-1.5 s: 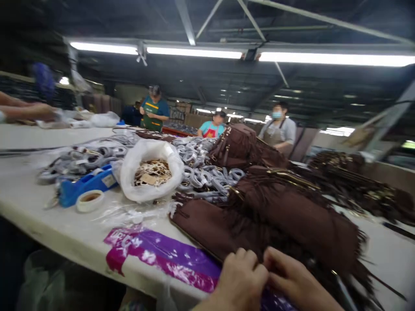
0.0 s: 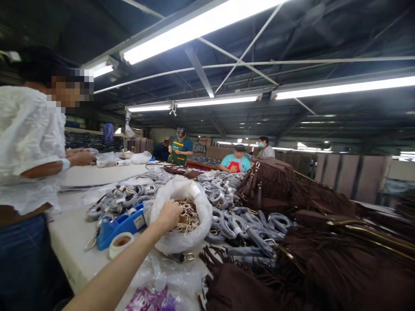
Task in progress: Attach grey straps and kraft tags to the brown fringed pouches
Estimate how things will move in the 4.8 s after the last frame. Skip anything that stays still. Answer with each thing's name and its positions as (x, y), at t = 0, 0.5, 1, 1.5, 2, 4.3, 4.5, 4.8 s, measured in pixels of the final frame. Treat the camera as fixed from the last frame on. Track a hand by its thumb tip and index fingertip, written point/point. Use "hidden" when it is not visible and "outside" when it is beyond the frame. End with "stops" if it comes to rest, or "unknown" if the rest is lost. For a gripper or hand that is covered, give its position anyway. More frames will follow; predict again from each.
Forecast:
brown fringed pouch: (243, 292) (243, 292) (243, 292) (243, 292) (243, 292) outside outside outside
kraft tag with string: (182, 216) outside outside hidden hidden hidden hidden outside
left hand: (181, 217)/(182, 221) outside outside unknown

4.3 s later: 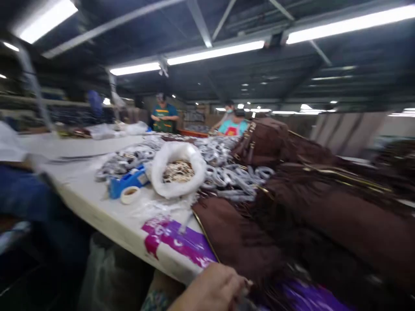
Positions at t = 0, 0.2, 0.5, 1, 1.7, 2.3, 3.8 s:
brown fringed pouch: (237, 242) (237, 238) (234, 239) (235, 245) (236, 237) (234, 230) (237, 226)
kraft tag with string: hidden hidden outside outside outside (274, 287) (281, 277)

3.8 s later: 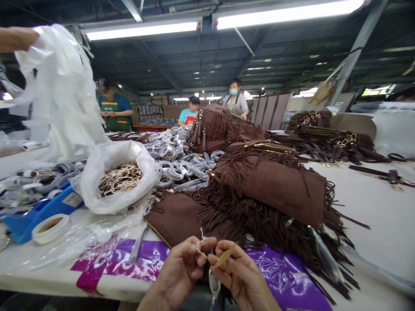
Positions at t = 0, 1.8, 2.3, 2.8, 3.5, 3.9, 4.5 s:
brown fringed pouch: (188, 221) (203, 229) (197, 230) (191, 230) stops
kraft tag with string: (222, 258) (271, 235) hidden hidden hidden hidden hidden
left hand: (202, 250)/(196, 250) (192, 261)/(196, 237) (187, 279)/(192, 241) (140, 238)/(140, 218) (139, 226)/(146, 227) (136, 216)/(143, 213) (141, 186)/(141, 190)
right hand: (224, 255)/(222, 251) (263, 228)/(257, 224) unknown

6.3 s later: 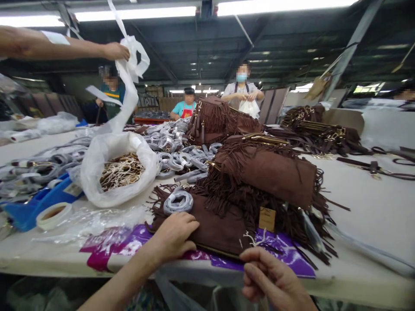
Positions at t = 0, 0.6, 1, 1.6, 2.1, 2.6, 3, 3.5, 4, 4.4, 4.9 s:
brown fringed pouch: (209, 226) (205, 225) (198, 215) (199, 218) (199, 219) (197, 216) (197, 215) (199, 213) (201, 216) (197, 222) (196, 221)
coiled grey strap: (178, 203) (178, 203) (178, 203) (178, 203) (178, 203) (178, 203) (178, 203) (178, 203) (178, 203) (180, 204) (198, 190)
left hand: (202, 244)/(205, 230) (197, 208)/(196, 212) (212, 229)/(218, 233) (217, 228)/(223, 236) (220, 229)/(228, 234) (217, 225)/(226, 222) (217, 225)/(223, 222) (220, 220)/(229, 223) (224, 231)/(222, 232) (182, 186)/(181, 191) (202, 171)/(204, 178)
right hand: (245, 261)/(237, 263) (220, 236)/(221, 251) (229, 223)/(226, 231) (236, 220)/(229, 227) (236, 223)/(230, 229) (237, 222)/(230, 227) (235, 228)/(234, 238) (230, 224)/(229, 231) (226, 225)/(221, 227) (222, 229)/(218, 228) (226, 214)/(228, 226)

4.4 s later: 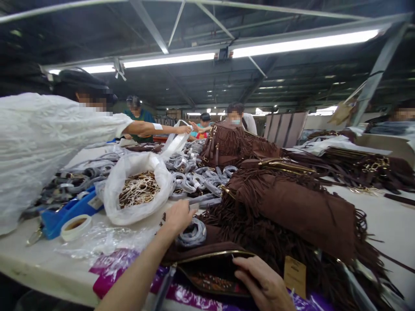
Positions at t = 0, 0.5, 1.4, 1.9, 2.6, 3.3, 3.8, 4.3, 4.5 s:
brown fringed pouch: (207, 255) (212, 253) (204, 254) (203, 256) (199, 256) (201, 260) stops
coiled grey strap: (191, 232) (211, 219) (208, 240) (209, 241) (207, 242) (208, 244) stops
left hand: (195, 212)/(194, 216) (217, 199)/(218, 206) (244, 234)/(248, 243) (245, 230)/(249, 241) (250, 255)/(250, 264) (247, 247)/(249, 257) (246, 253)/(251, 251) stops
right hand: (238, 272)/(233, 270) (243, 254)/(246, 270) (246, 241)/(245, 252) (267, 245)/(260, 254) (254, 226)/(248, 229) (252, 242)/(251, 252) (252, 248)/(251, 258) (252, 250)/(252, 263) (251, 251)/(252, 264)

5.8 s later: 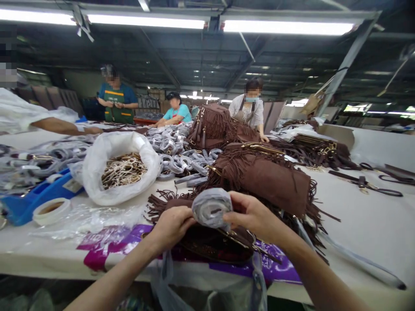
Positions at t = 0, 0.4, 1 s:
brown fringed pouch: (201, 235) (203, 225) (206, 221)
coiled grey strap: (212, 208) (202, 268) hidden
left hand: (193, 219)/(196, 226) (194, 203)/(192, 212) (202, 219)/(204, 228)
right hand: (218, 212)/(212, 206) (222, 276)/(208, 265) (202, 225)/(196, 218)

